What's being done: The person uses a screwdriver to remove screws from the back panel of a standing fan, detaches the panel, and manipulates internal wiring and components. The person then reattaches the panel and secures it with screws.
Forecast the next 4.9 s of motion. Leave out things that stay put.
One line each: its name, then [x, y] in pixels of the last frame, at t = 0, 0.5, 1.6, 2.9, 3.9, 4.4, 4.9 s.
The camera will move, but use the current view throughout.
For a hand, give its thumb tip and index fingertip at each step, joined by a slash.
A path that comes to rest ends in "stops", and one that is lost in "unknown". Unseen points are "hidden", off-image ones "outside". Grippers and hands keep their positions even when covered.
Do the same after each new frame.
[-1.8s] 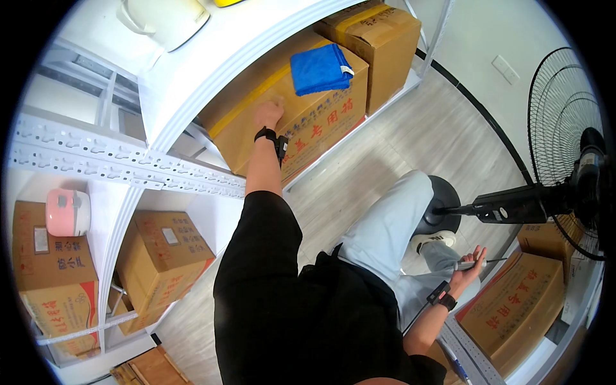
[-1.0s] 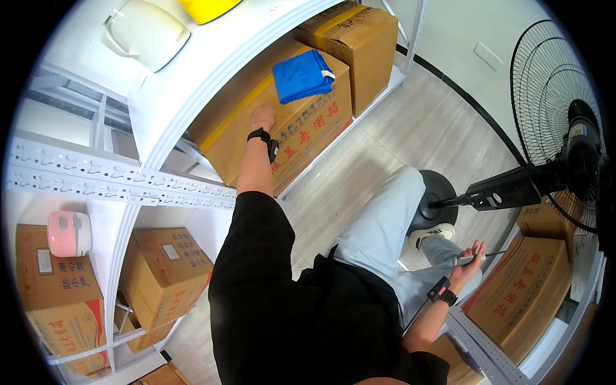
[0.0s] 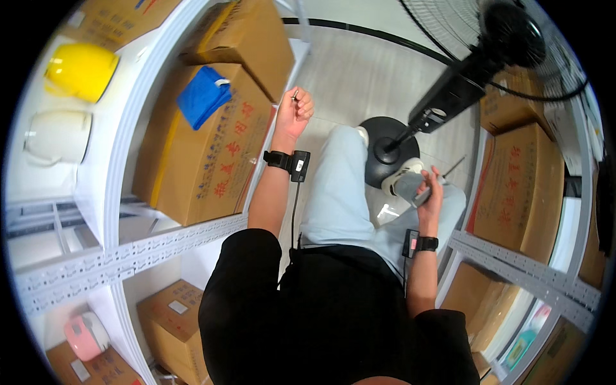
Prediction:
grey and white screwdriver: [427, 192] [419, 185] [424, 163] [405, 181] [415, 192] [411, 184] [406, 165]
handful of small metal screws: [295, 98] [378, 119] [398, 155] [388, 150] [392, 148] [393, 147] [396, 134]
left hand: [295, 87]/[296, 99] [381, 110]/[378, 121] [403, 146]/[403, 154] [393, 143]/[397, 142] [391, 155]/[395, 157] [403, 141]/[405, 146] [404, 128]/[407, 130]
right hand: [434, 175]/[431, 167] [414, 176]/[411, 169] [413, 153]/[412, 154] [400, 188]/[409, 178] [415, 203]/[421, 190] [407, 191]/[412, 187] [404, 169]/[404, 168]

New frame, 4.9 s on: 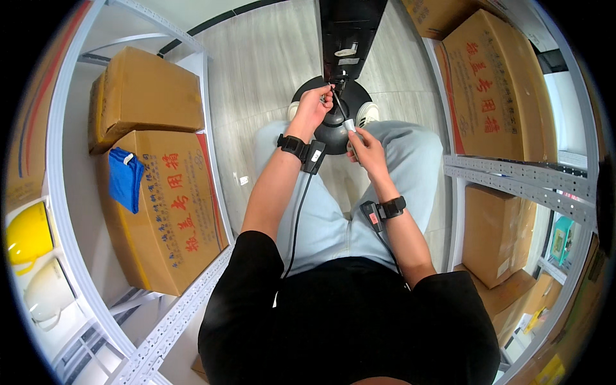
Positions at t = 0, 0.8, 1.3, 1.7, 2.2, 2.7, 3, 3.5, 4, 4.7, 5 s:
left hand: [328, 86]/[333, 87] [316, 81]/[321, 71] [323, 82]/[333, 65] [325, 82]/[334, 65] [323, 77]/[334, 65] stops

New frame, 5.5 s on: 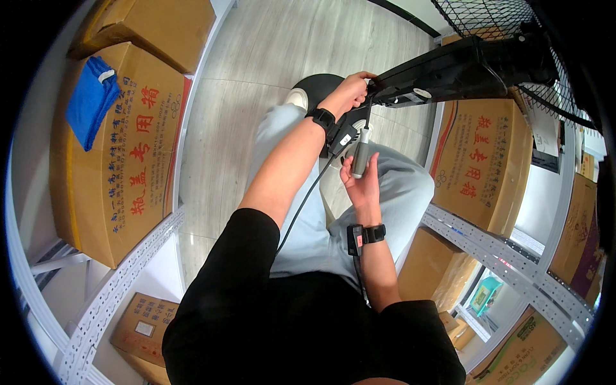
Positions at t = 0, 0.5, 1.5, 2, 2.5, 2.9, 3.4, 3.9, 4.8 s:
grey and white screwdriver: [364, 141] [365, 141] [360, 138] [359, 137] [358, 137] [362, 137] [361, 138] [361, 138] [374, 153]
left hand: [364, 85]/[376, 78] [364, 85]/[377, 79] [365, 86]/[377, 79] [364, 86]/[377, 79] [363, 85]/[377, 80] [364, 85]/[377, 79] [364, 86]/[378, 80] [363, 84]/[377, 80] [352, 108]/[354, 109]
right hand: [372, 155]/[356, 151] [374, 153]/[359, 147] [370, 151]/[355, 148] [368, 150]/[350, 149] [367, 151]/[352, 148] [373, 151]/[356, 146] [371, 150]/[354, 147] [368, 151]/[353, 147] [374, 164]/[367, 162]

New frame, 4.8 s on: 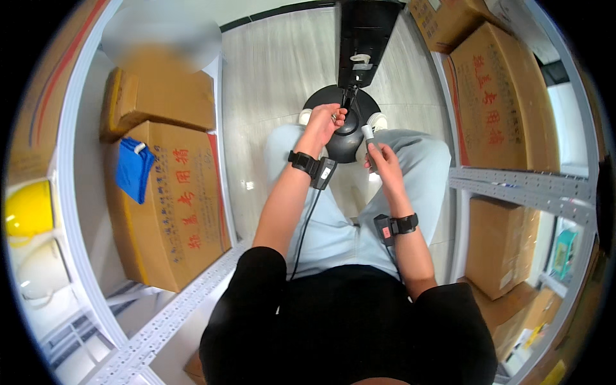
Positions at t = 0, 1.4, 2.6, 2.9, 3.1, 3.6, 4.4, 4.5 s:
grey and white screwdriver: [369, 135] [361, 140] [382, 138] [410, 122] [428, 97] [424, 67] [423, 56] [424, 58]
handful of small metal screws: [334, 117] [323, 114] [350, 81] [359, 71] [379, 44] [376, 31] [388, 41] [388, 41]
left hand: [336, 106]/[340, 106] [326, 100]/[329, 100] [339, 88]/[343, 92] [365, 49]/[374, 59] [382, 19]/[392, 27] [381, 9]/[393, 14] [403, 18]/[410, 26] [402, 17]/[409, 25]
right hand: [370, 145]/[368, 147] [363, 154]/[370, 149] [386, 159]/[395, 145] [408, 148]/[423, 132] [424, 130]/[438, 113] [424, 97]/[433, 85] [427, 82]/[437, 78] [430, 84]/[443, 78]

